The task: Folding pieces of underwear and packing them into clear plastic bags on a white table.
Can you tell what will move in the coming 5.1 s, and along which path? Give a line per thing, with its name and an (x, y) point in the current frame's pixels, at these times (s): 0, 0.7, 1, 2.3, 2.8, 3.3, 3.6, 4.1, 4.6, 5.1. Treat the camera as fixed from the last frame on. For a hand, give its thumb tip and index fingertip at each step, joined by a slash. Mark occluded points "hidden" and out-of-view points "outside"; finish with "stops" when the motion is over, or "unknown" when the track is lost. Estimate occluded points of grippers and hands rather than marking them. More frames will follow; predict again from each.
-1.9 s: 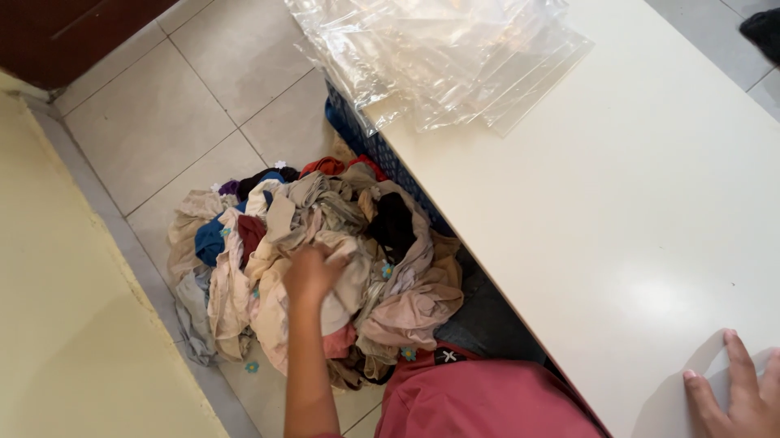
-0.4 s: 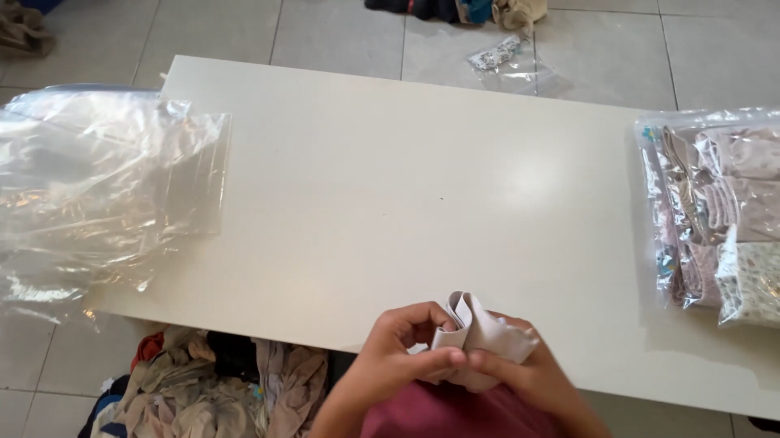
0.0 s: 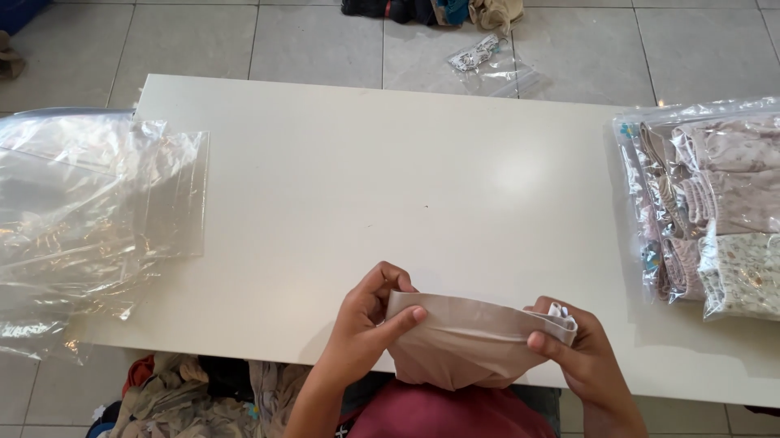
beige shapewear shorts: (469, 341) (468, 341) (468, 333) (449, 241) (452, 240) (455, 240) (449, 254) (445, 254) (431, 280) (187, 429)
left hand: (420, 306)/(406, 300) (440, 320)/(440, 321) (370, 302)/(389, 298) (375, 292)/(367, 236) (417, 358)/(428, 311) (440, 348)/(436, 294) (405, 363)/(411, 328) (425, 343)/(415, 345) (372, 360)/(371, 343) outside
right hand: (527, 333)/(544, 343) (497, 306)/(469, 303) (551, 287)/(527, 286) (523, 266)/(534, 221) (484, 345)/(466, 309) (459, 349)/(438, 301) (487, 359)/(460, 340) (457, 357)/(452, 345) (451, 351)/(449, 341) (446, 317)/(440, 314)

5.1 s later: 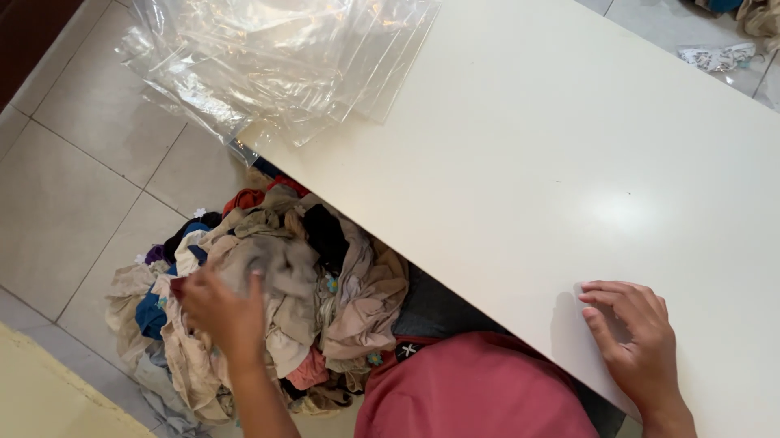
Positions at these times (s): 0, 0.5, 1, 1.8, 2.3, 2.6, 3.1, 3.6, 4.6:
beige shapewear shorts: (271, 265) (270, 249) stops
pink briefs with flower tag: (363, 316) (363, 316) (378, 323) (530, 370) (576, 355) (579, 354) (553, 298) (548, 299) (538, 291)
left hand: (256, 270)/(229, 263) (359, 286)/(366, 292) (378, 308)/(373, 316) (535, 329)/(549, 327) (520, 331)/(520, 312) (492, 295)/(517, 289) (508, 309)/(490, 274) (493, 265)/(493, 255) (451, 236)/(460, 243)
right hand: (588, 308)/(582, 302) (586, 311)/(577, 303) (579, 304)/(573, 300) (565, 399)/(537, 335) (683, 371)/(635, 370) (684, 384)/(658, 388) (695, 341)/(661, 349) (663, 334)/(641, 341) (605, 331)/(605, 323)

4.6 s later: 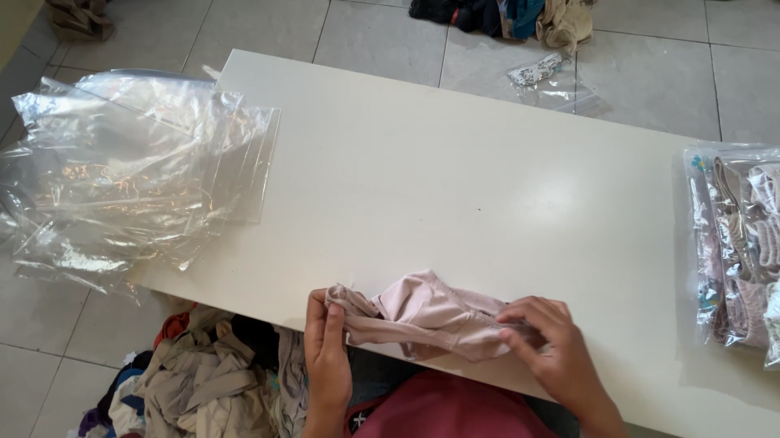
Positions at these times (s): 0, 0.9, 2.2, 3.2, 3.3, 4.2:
pink briefs with flower tag: (429, 319) (551, 244) (494, 267) (503, 273) (503, 274) (516, 265)
left hand: (334, 301)/(347, 303) (355, 281)/(331, 237) (390, 275)/(387, 282) (395, 251)/(389, 253) (399, 244)/(386, 255) (443, 201)/(449, 164)
right hand: (498, 332)/(498, 324) (742, 306)/(745, 287) (561, 209)/(552, 207) (661, 260)/(662, 271) (663, 252)/(666, 269) (633, 225)/(630, 203)

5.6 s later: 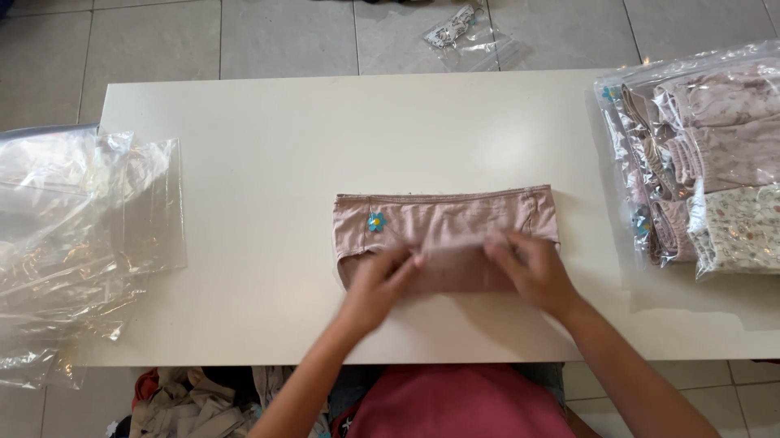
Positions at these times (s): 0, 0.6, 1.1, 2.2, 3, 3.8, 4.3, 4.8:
pink briefs with flower tag: (448, 237) (448, 234) (454, 243) (445, 236) (452, 257) (455, 231) stops
left hand: (425, 278)/(422, 257) (415, 255)/(419, 232) (454, 322)/(437, 255) (457, 320)/(435, 253) (414, 301)/(432, 281) (422, 279)/(382, 223) (458, 292)/(446, 235) (418, 171)/(417, 158)
right hand: (490, 256)/(483, 248) (488, 238)/(484, 205) (502, 258)/(494, 200) (470, 232)/(458, 177) (467, 364)/(462, 355) (500, 255)/(502, 231) (457, 303)/(455, 242) (493, 168)/(491, 159)

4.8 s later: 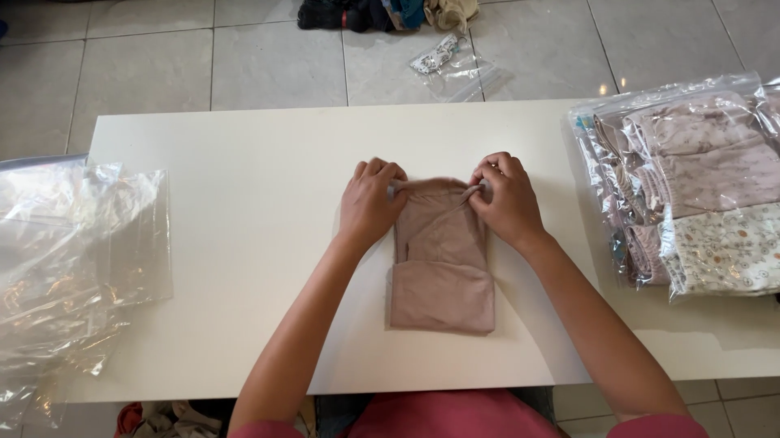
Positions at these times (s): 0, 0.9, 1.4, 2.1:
pink briefs with flower tag: (441, 255) (442, 279) (443, 287) (436, 295)
left hand: (405, 197)/(403, 184) (440, 293)/(449, 251) (426, 348)/(424, 292) (385, 326)/(394, 292)
right hand: (477, 193)/(474, 185) (426, 339)/(437, 277) (454, 355)/(437, 319) (487, 352)/(486, 313)

